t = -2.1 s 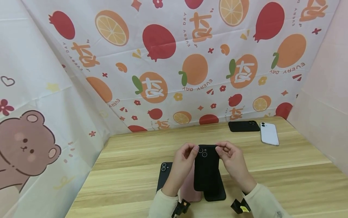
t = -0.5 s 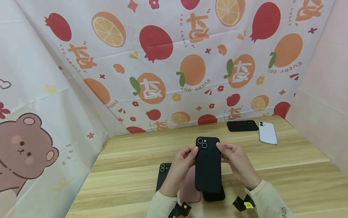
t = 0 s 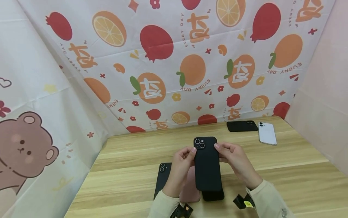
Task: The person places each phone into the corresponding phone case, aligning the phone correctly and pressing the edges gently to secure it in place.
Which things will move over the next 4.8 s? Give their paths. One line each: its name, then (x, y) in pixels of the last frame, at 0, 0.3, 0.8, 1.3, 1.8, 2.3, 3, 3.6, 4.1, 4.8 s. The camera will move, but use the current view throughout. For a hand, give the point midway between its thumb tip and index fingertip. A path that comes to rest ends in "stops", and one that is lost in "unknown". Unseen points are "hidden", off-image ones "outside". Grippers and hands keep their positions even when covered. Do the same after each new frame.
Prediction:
phone in black case with diagonal lenses: (207, 163) (204, 160) (204, 157) (205, 158) (202, 153) (205, 150) (200, 147) (203, 145) (205, 144) (211, 146)
left hand: (189, 151) (185, 148) (189, 150) (189, 152) (186, 147) (195, 152) (190, 150) (193, 155) (195, 159) (202, 162)
right hand: (205, 147) (201, 153) (202, 152) (200, 152) (197, 159) (199, 155) (196, 159) (200, 158) (203, 156) (211, 144)

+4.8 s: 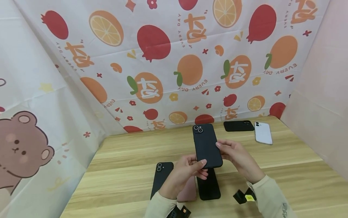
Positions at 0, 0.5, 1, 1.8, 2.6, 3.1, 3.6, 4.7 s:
phone in black case with diagonal lenses: (207, 146) (212, 148) (220, 159) (228, 171) (229, 173) stops
left hand: (199, 161) (192, 151) (202, 164) unknown
right hand: (207, 144) (212, 145) (220, 155) (228, 169) (228, 172) (228, 174) (228, 175) (230, 170)

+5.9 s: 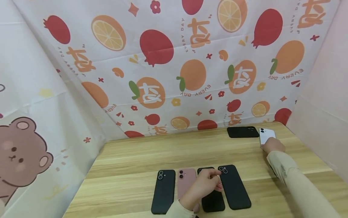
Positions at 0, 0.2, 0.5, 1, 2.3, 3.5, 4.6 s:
white phone: (268, 136) (268, 136) (268, 136) (268, 135) (258, 133) (215, 144) (206, 153)
left hand: (212, 177) (212, 177) (212, 177) (212, 177) (211, 174) (197, 155) (191, 152)
right hand: (259, 147) (259, 147) (257, 147) (261, 148) (257, 140) (216, 151) (206, 159)

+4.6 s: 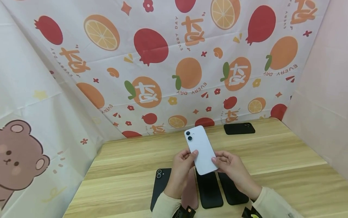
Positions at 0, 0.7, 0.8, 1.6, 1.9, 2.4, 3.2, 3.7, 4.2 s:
white phone: (202, 150) (198, 149) stops
black phone case: (239, 128) (239, 128) (239, 128) (239, 128) (239, 128) (236, 130) (238, 125) (231, 123) (224, 139)
left hand: (188, 151) (184, 150) (185, 150) (183, 150) stops
right hand: (203, 156) (230, 137) (233, 136) (236, 132) (238, 132) (239, 132) (243, 122) (239, 119) (227, 126)

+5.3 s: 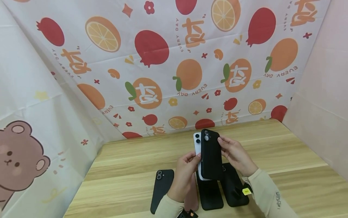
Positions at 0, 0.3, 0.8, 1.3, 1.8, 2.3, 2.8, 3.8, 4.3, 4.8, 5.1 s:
black phone case: (212, 154) (211, 155) (211, 156) (213, 155) (215, 148) (203, 141) (200, 139) (205, 139) (202, 144) (198, 149) (201, 152)
left hand: (193, 154) (194, 155) (196, 156) (196, 153) (203, 161) (193, 153) (187, 152) (190, 155) (185, 147) (180, 148) (183, 150)
right hand: (210, 137) (210, 137) (205, 142) (207, 142) (211, 136) (201, 155) (197, 153) (202, 144) (198, 148) (198, 156) (199, 147)

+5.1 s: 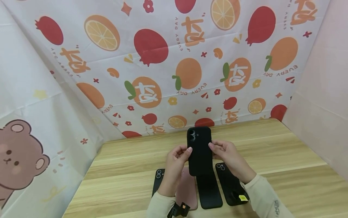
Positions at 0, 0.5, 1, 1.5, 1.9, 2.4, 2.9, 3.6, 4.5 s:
black phone case: (200, 151) (204, 155) (201, 157) (205, 160) (211, 162) (209, 164) (208, 164) (209, 170) (209, 165)
left hand: (183, 149) (184, 146) (181, 147) (186, 151) (193, 153) (189, 150) (187, 150) (186, 149) (190, 151)
right hand: (198, 146) (202, 144) (198, 148) (203, 141) (208, 140) (205, 142) (204, 142) (201, 148) (206, 141)

